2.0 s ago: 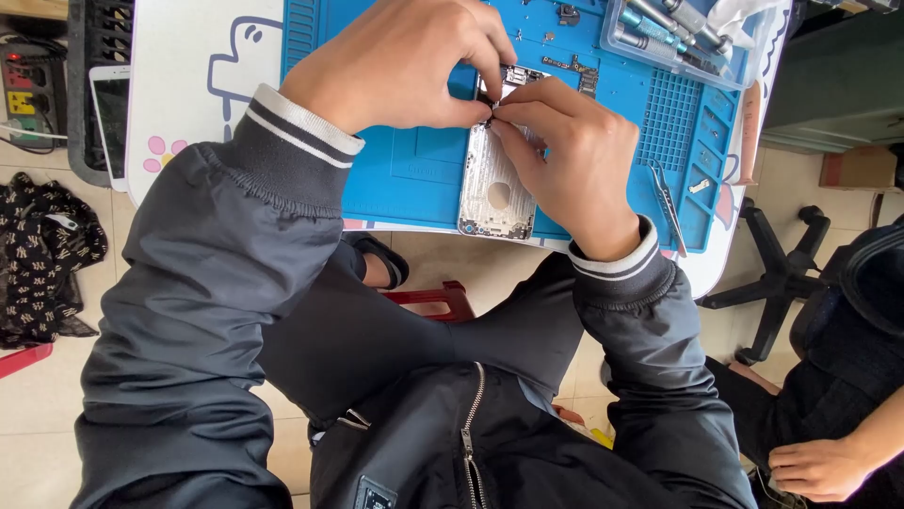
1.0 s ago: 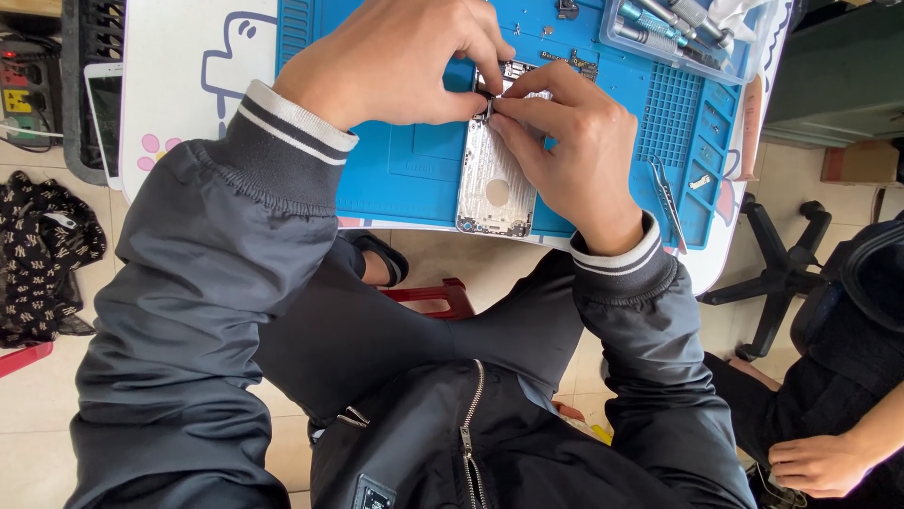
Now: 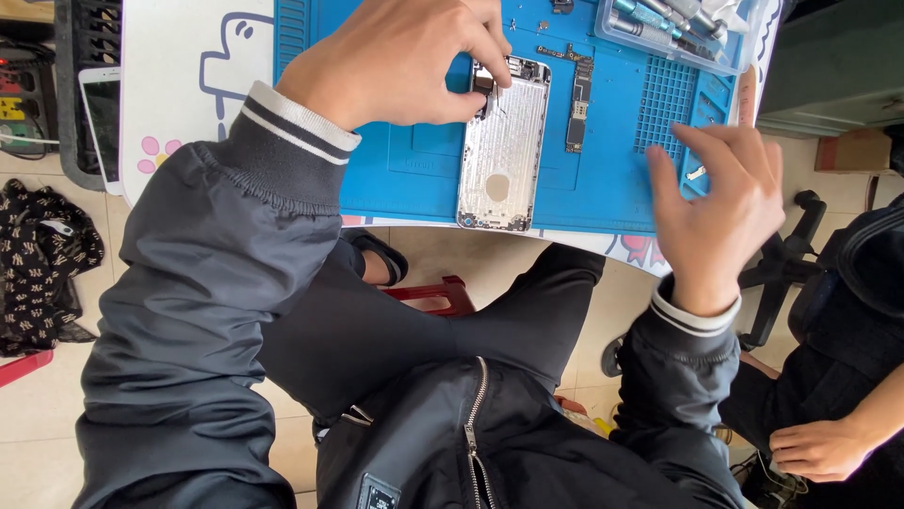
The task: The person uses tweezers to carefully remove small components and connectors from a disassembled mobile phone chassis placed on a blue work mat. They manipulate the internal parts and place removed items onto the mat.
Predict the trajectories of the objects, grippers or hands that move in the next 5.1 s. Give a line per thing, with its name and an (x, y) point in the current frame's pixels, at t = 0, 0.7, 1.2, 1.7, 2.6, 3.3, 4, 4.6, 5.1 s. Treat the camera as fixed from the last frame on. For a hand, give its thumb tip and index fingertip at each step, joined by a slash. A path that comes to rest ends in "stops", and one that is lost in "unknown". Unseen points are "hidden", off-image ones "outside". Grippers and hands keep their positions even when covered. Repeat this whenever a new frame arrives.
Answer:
silver phone chassis: (504, 144) (504, 144) (504, 144) (504, 144) (504, 144) (504, 152) (514, 151) (516, 157) (466, 148)
curved metal tweezers: (619, 181) (554, 160) (519, 141) (515, 142) (548, 143) (597, 136) (631, 153) (558, 242) (452, 245)
left hand: (481, 94)/(490, 85) (482, 100)/(483, 96) (483, 101)/(479, 89) (482, 100)/(480, 90) (484, 100)/(488, 93) (482, 93)/(473, 108) (499, 93)/(482, 103) (496, 97)/(501, 69) (476, 92)/(488, 62)
right hand: (657, 141)/(673, 130) (555, 162)/(554, 159) (527, 138)/(519, 139) (524, 137)/(515, 139) (541, 135)/(535, 133) (588, 127)/(590, 112) (608, 137)/(603, 121) (572, 221)/(533, 199) (462, 203)/(438, 216)

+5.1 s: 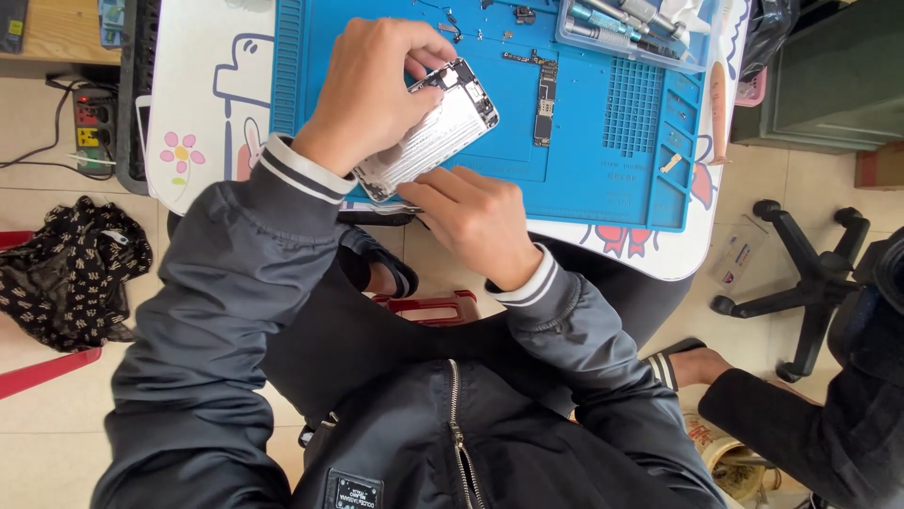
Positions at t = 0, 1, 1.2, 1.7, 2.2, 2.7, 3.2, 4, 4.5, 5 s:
silver phone chassis: (427, 131) (429, 130) (439, 122) (439, 113) (440, 114) (440, 114) (440, 110) (443, 103) stops
curved metal tweezers: (407, 211) (610, 150) (565, 89) (531, 97) (519, 100) (521, 94) (516, 99) (521, 92) (524, 92) (522, 124)
left hand: (444, 89)/(451, 61) (465, 108)/(458, 81) (475, 105)/(471, 75) (485, 98)/(469, 90) (476, 102)/(466, 89) (484, 93)/(468, 85) (483, 95)/(465, 84) (490, 88)/(469, 78) (488, 83)/(466, 78) (481, 90)/(455, 86)
right hand: (427, 182)/(404, 194) (604, 141)/(591, 138) (552, 89)/(550, 95) (523, 96)/(518, 91) (521, 97)/(523, 95) (521, 91)/(523, 87) (518, 97)/(520, 98) (523, 87)/(522, 89) (527, 90)/(527, 90) (523, 120)/(524, 124)

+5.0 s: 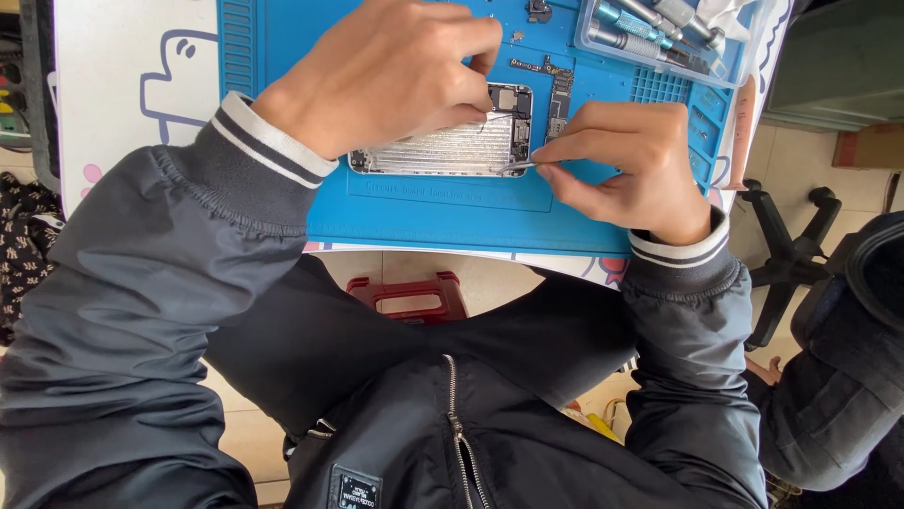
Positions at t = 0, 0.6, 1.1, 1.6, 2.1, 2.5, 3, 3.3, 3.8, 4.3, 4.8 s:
curved metal tweezers: (534, 164) (535, 130) (526, 118) (538, 117) (528, 119) (522, 115) (509, 114) stops
tiny metal bracket: (497, 171) (487, 194) stops
left hand: (483, 107)/(452, 102) (479, 100)/(463, 94) (493, 121)/(466, 105) (474, 101)/(469, 98) (480, 99)/(467, 96) (477, 97)/(469, 94) (473, 98)/(465, 96) (474, 104)/(465, 98) (486, 98)/(467, 94) (484, 105)/(468, 98) (476, 107)/(467, 101)
right hand: (536, 160)/(536, 163) (534, 125)/(538, 124) (525, 111)/(527, 114) (533, 108)/(532, 108) (529, 111)/(529, 115) (526, 110)/(527, 114) (523, 113)/(524, 122) stops

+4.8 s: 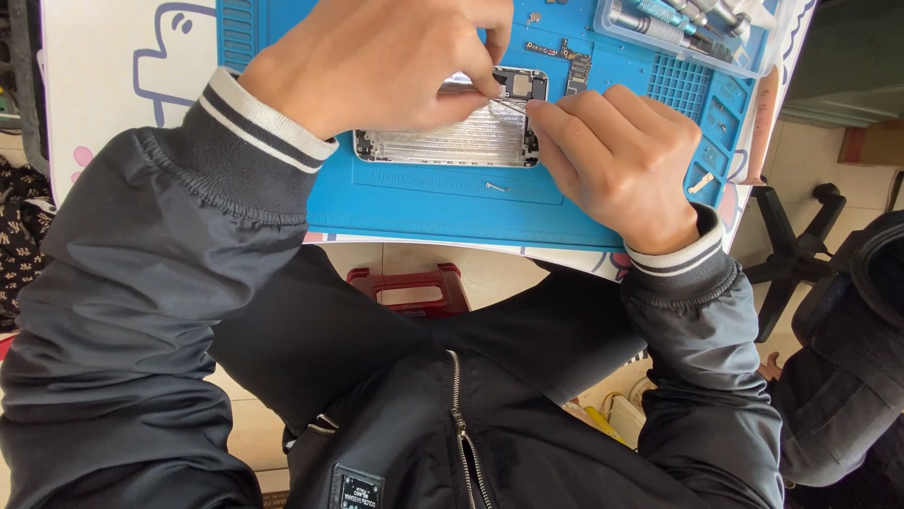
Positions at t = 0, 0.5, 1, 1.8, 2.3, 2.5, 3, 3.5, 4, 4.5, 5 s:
curved metal tweezers: (523, 107) (520, 105) (520, 106) (558, 106) (556, 108) (553, 107) (552, 108) (551, 107) (559, 108) (562, 106) (566, 107)
left hand: (488, 95)/(479, 89) (493, 78)/(481, 81) (495, 90)/(479, 85) (489, 70)/(450, 106) (493, 69)/(455, 91) (494, 65)/(447, 97) (491, 64)/(460, 93) (481, 52)/(451, 103) (498, 62)/(463, 91) (508, 73)/(471, 83) (500, 61)/(467, 96)
right hand: (536, 106)/(539, 116) (537, 103)/(533, 114) (541, 102)/(534, 117) (584, 100)/(564, 106) (578, 99)/(561, 106) (578, 99)/(561, 110) (580, 101)/(561, 112) (578, 100)/(559, 112) (583, 102)/(563, 110) (592, 101)/(570, 108) (594, 101)/(573, 111)

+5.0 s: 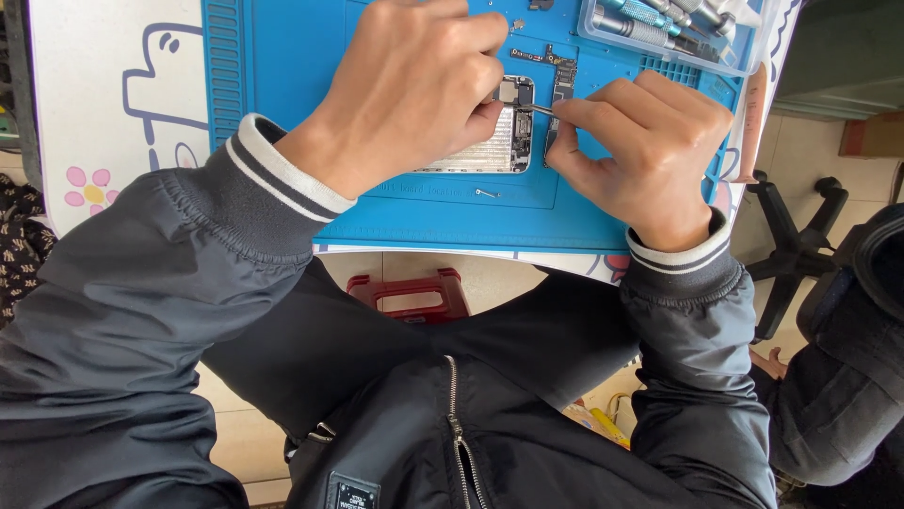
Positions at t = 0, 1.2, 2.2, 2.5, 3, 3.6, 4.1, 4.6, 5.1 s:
left hand: (483, 68)/(451, 103) (511, 81)/(461, 98) (514, 98)/(462, 96) (514, 98)/(466, 91) (509, 83)/(460, 99) (518, 91)/(471, 83) (514, 104)/(463, 88) (477, 71)/(454, 97) (478, 70)/(455, 96)
right hand: (577, 104)/(556, 115) (578, 104)/(555, 119) (554, 115)/(565, 129) (554, 114)/(563, 131) (554, 118)/(569, 135) (552, 115)/(563, 130) (556, 109)/(571, 129) (554, 115)/(576, 136) (553, 109)/(561, 123)

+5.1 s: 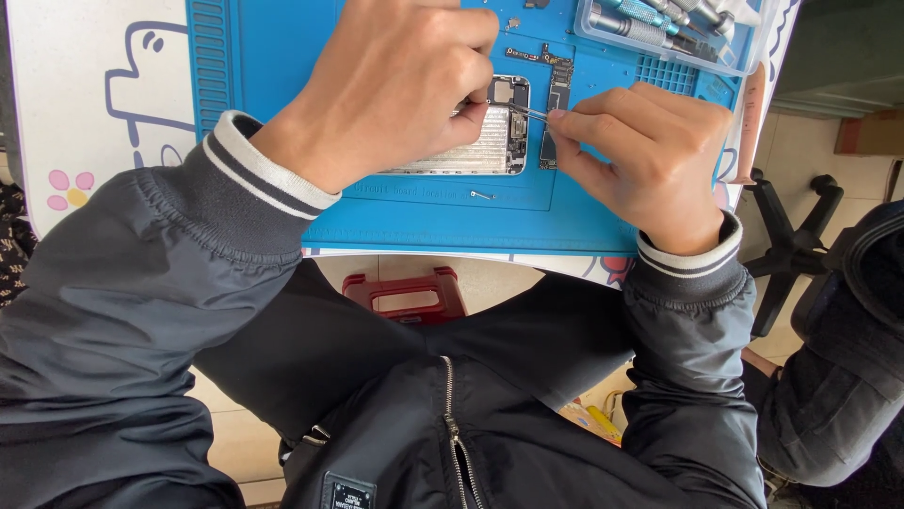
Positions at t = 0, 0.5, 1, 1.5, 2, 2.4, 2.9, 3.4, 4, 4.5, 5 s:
curved metal tweezers: (544, 117) (544, 119) (543, 118) (544, 120) (548, 119) (581, 128) (530, 188) (529, 183) (540, 162) (554, 109) (535, 116)
tiny metal bracket: (483, 195) (483, 195) (483, 195) (483, 195) (483, 195) (483, 195) (483, 195) (481, 192) (511, 166) (510, 101) hidden
left hand: (473, 71)/(450, 96) (495, 79)/(450, 99) (487, 72)/(449, 97) (485, 68)/(450, 97) (496, 92)/(451, 97) (461, 83)/(449, 94) (462, 88)/(456, 94) (465, 89)/(457, 94) (484, 88)/(468, 89) (494, 83)/(475, 85) (499, 130)/(470, 94)
right hand: (549, 111)/(557, 125) (549, 114)/(558, 127) (551, 111)/(557, 124) (548, 115)/(561, 129) (559, 110)/(559, 124) (574, 115)/(573, 112) (526, 186)/(521, 188) (529, 179)/(528, 182) (539, 162)/(536, 168) (568, 109)/(561, 114) (542, 116)/(543, 120)

